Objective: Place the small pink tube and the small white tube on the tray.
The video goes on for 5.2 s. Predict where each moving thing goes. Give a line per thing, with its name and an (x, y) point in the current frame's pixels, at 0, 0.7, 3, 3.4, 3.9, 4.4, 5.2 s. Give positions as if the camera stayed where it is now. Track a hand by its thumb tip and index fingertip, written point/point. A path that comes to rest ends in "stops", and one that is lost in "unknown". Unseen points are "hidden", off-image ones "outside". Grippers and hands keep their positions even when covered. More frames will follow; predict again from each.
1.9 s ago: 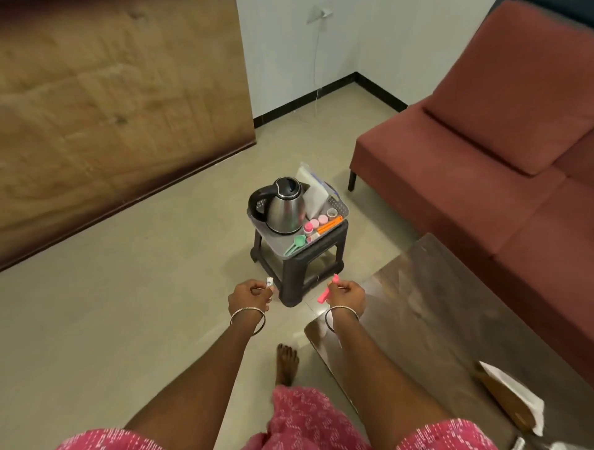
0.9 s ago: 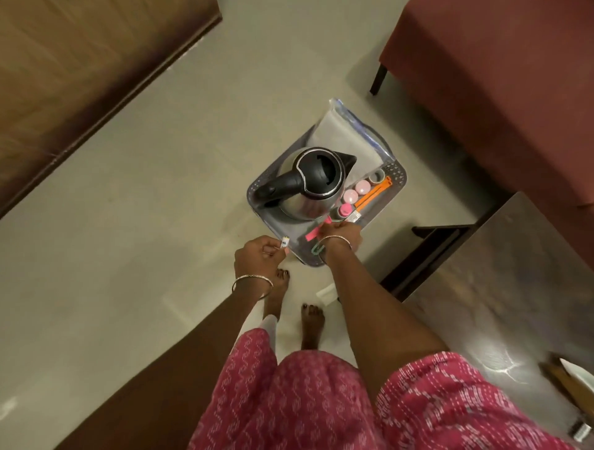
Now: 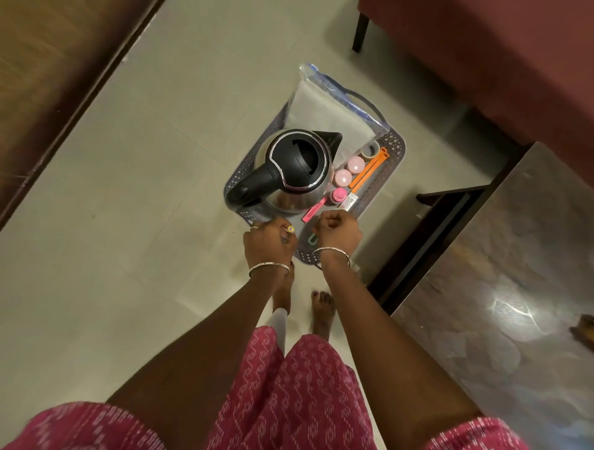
small white battery with gold end: (291, 230) (292, 228) (306, 219) (302, 227) (301, 217) (305, 219) (306, 220)
left hand: (287, 231)/(285, 226) (287, 224)/(282, 227) (280, 238)/(280, 225) (292, 225)/(299, 220) (275, 228)/(285, 221) (277, 224)/(284, 217) (278, 222)/(284, 216)
right hand: (326, 222)/(320, 217) (327, 240)/(325, 235) (295, 221)/(311, 228) (295, 230)/(305, 232) (309, 222)/(305, 214) (308, 222)/(308, 215) (311, 223)/(311, 218)

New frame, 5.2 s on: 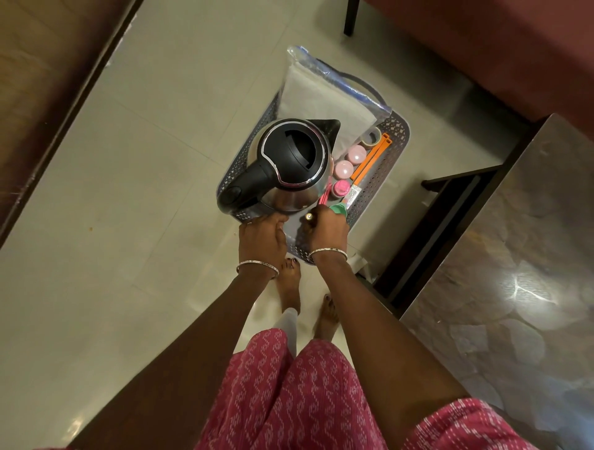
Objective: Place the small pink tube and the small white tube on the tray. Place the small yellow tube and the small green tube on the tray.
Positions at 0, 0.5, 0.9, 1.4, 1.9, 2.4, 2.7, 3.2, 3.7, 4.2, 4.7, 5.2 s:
left hand: (278, 222)/(284, 215) (287, 254)/(296, 244) (386, 369)/(398, 354) outside outside outside outside outside outside outside outside outside
right hand: (314, 220)/(314, 215) (349, 258)/(346, 245) (471, 375)/(467, 364) outside outside outside outside outside outside outside outside outside

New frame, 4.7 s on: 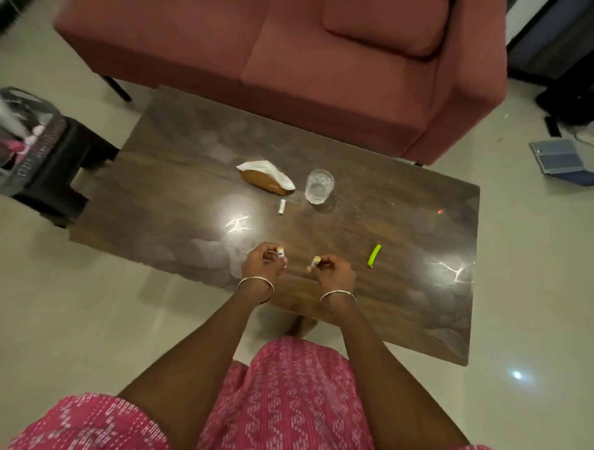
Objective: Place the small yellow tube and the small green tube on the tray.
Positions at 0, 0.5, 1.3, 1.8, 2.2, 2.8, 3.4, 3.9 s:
small white battery with gold end: (281, 255) (95, 309) outside outside outside outside outside outside
small white battery with gold end: (315, 263) (167, 302) outside outside outside (4, 172) stops
left hand: (284, 263)/(281, 254) (102, 313)/(96, 308) outside outside outside outside outside outside
right hand: (310, 272)/(315, 266) (154, 318)/(163, 309) outside outside outside outside outside/(2, 164) outside/(6, 165)

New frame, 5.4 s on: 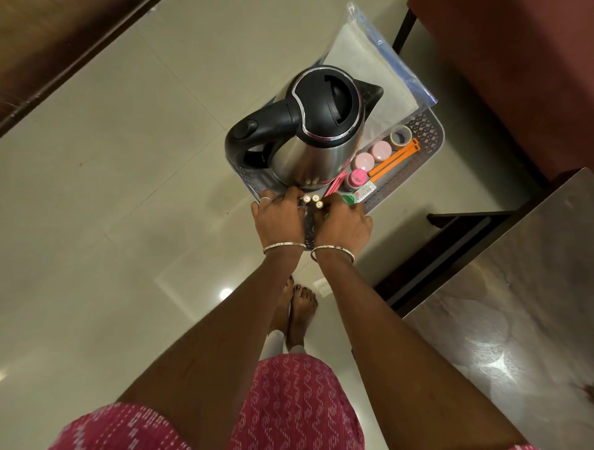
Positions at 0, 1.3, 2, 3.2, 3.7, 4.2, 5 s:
small white battery with gold end: (319, 205) (306, 209) (301, 215) (308, 209) (310, 208) (313, 217) (313, 217)
left hand: (300, 203)/(296, 195) (293, 212)/(289, 196) (298, 213)/(293, 207) (308, 208)/(303, 204) (309, 212)/(300, 203) (312, 275)/(312, 267) outside
right hand: (327, 207)/(328, 200) (321, 217)/(322, 210) (321, 223)/(313, 219) (315, 212)/(311, 204) (319, 220)/(317, 210) (393, 284)/(393, 274) outside

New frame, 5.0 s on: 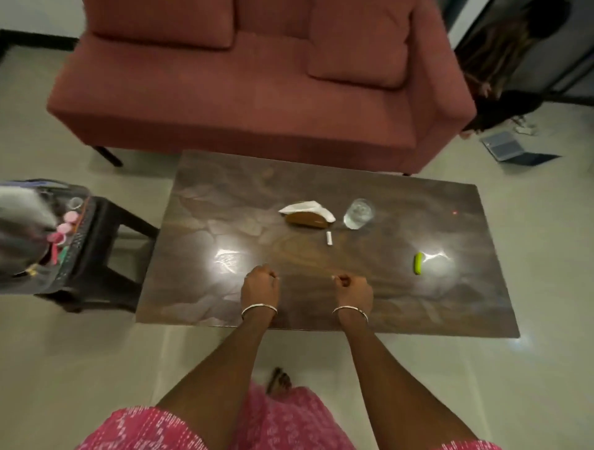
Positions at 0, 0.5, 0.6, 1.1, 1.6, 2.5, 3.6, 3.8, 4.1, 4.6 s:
small white battery with gold end: (329, 238) (329, 238) (329, 238) (332, 235) (344, 252) (245, 288) outside outside outside (7, 273)
lime green bag clip: (419, 263) (419, 263) (419, 263) (419, 263) (421, 260) (295, 273) (49, 259) (40, 241) (13, 239) (23, 239)
left hand: (273, 279)/(276, 278) (325, 252)/(322, 252) (330, 246)/(324, 247) (338, 233)/(331, 236) (350, 249)/(350, 249) (251, 292)/(244, 286) outside outside (0, 270)/outside (9, 272)/(5, 267)
right hand: (335, 276)/(336, 279) (375, 278)/(371, 279) (380, 271)/(377, 274) (406, 266)/(406, 269) (418, 264)/(427, 268) (296, 278)/(298, 276) (47, 258)/(62, 256) (42, 238)/(54, 237) (21, 240)/(24, 235) (36, 231)/(42, 234)

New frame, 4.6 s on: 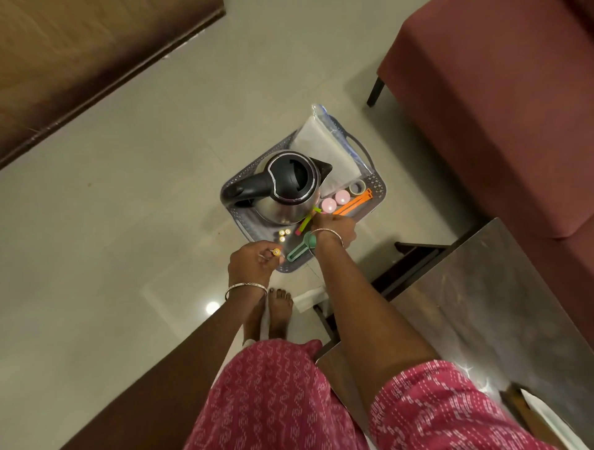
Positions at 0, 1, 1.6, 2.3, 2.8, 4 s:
small white battery with gold end: (277, 252) (303, 246) (297, 241) (290, 236) (288, 237) (287, 241)
left hand: (282, 259)/(282, 249) (262, 247)/(275, 240) (263, 246)/(273, 238) (270, 246)/(272, 236) (269, 244)/(271, 229) (271, 253)/(268, 244)
right hand: (319, 214)/(320, 219) (298, 255)/(302, 247) (301, 239)/(300, 231) (296, 235)/(297, 229) (292, 235)/(298, 227) (311, 256)/(311, 249)

